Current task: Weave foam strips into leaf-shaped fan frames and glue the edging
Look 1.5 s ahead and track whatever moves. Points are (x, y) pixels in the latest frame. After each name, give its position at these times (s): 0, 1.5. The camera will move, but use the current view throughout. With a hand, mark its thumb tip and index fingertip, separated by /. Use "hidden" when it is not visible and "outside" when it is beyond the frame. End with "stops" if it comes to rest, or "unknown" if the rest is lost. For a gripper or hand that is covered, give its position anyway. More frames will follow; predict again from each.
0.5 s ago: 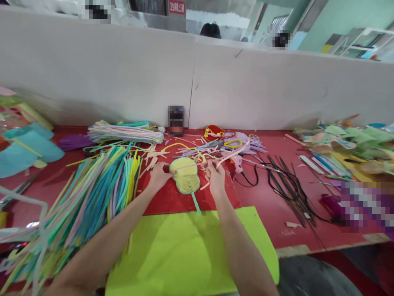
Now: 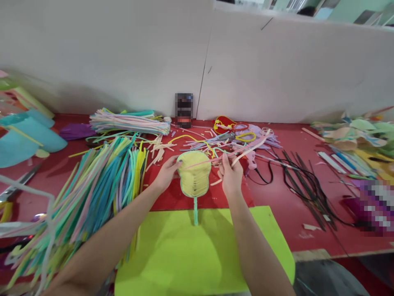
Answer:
pale peach pipe cleaner: (245, 153) (177, 147)
pink pipe cleaner: (202, 163) (163, 180)
right hand: (225, 155)/(224, 159) (195, 172)/(191, 169)

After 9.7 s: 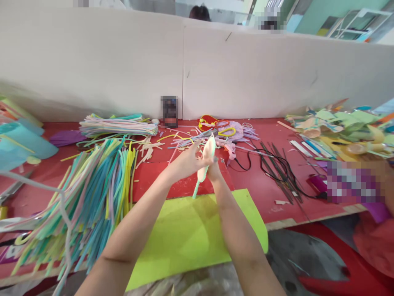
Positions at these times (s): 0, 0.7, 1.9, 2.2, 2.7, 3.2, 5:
leaf-shaped woven fan with mint handle: (207, 159) (160, 154) (175, 166) (175, 164) (164, 158) (165, 160) (177, 162)
pale peach pipe cleaner: hidden hidden (173, 136) (178, 137) (195, 123) (210, 111) (226, 174)
mint green pipe cleaner: hidden (202, 155) hidden hidden (197, 177) hidden hidden
left hand: (207, 159)/(207, 148) (152, 151)/(155, 150) (170, 163)/(171, 161) (165, 159)/(169, 159) (152, 156)/(154, 154) (156, 158)/(158, 155) unknown
right hand: (203, 151)/(201, 157) (180, 170)/(182, 167) (180, 163)/(180, 158) (188, 158)/(189, 158) (195, 165)/(196, 163) (204, 127)/(206, 131) (202, 153)/(195, 155)

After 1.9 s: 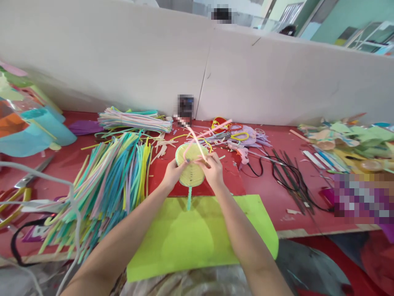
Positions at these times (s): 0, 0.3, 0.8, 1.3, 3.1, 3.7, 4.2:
leaf-shaped woven fan with mint handle: (191, 165) (190, 163) (179, 156) (180, 158) (193, 161) (196, 175) (196, 175)
pale peach pipe cleaner: (194, 136) (199, 136) (215, 124) (229, 114) (242, 178) (231, 175) (196, 136)
mint green pipe cleaner: hidden hidden (210, 177) hidden hidden (208, 142) (204, 143)
left hand: (188, 161)/(188, 160) (184, 158)/(185, 158) (169, 152)/(171, 151) (173, 155)/(174, 153) unknown
right hand: (198, 163)/(198, 158) (207, 158)/(206, 159) (209, 166)/(210, 163) (222, 129)/(223, 133) (219, 155)/(210, 156) (218, 152)/(209, 152) (209, 139)/(211, 138)

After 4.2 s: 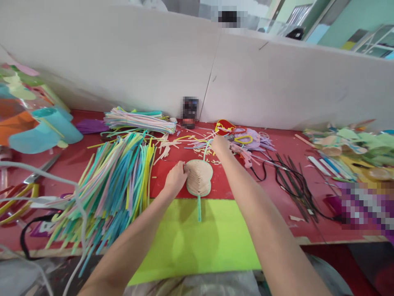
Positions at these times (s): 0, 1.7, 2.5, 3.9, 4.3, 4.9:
pale peach pipe cleaner: (200, 138) (203, 121) (267, 165) (165, 183) (162, 189) (205, 123)
mint green pipe cleaner: (207, 146) (230, 149) (223, 148) stops
left hand: (188, 170)/(185, 165) (191, 133)/(190, 136) (200, 164)/(199, 160) unknown
right hand: (212, 141)/(214, 140) (220, 156)/(217, 155) (235, 153)/(226, 154) (192, 169)/(190, 167) (194, 170)/(183, 159) (205, 139)/(202, 146)

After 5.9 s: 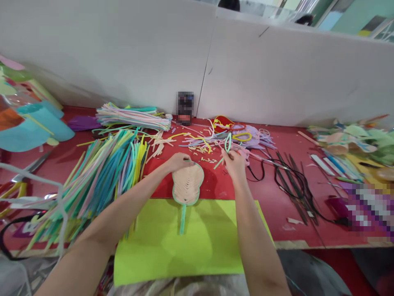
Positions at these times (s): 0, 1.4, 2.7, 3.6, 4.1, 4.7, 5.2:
mint green pipe cleaner: (228, 141) (213, 154) (236, 164) (236, 167) (209, 207) (203, 205) (214, 204)
left hand: (195, 162)/(190, 166) (185, 162)/(186, 164) (189, 170)/(191, 170) (184, 164)/(185, 168) (186, 169)/(189, 169) (185, 168)/(187, 168) (188, 171)/(189, 173)
right hand: (223, 150)/(222, 159) (205, 157)/(201, 162) (196, 163)/(196, 162) (199, 164)/(193, 167) (193, 171)/(191, 173) (193, 168)/(191, 172) (198, 172)/(198, 177)

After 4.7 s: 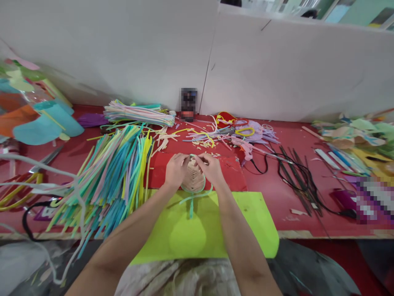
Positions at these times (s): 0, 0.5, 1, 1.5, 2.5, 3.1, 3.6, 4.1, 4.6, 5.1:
mint green pipe cleaner: (208, 193) (218, 192) (213, 189) (216, 190) (209, 196) (212, 193) (215, 194) (214, 193) (213, 193) (207, 192)

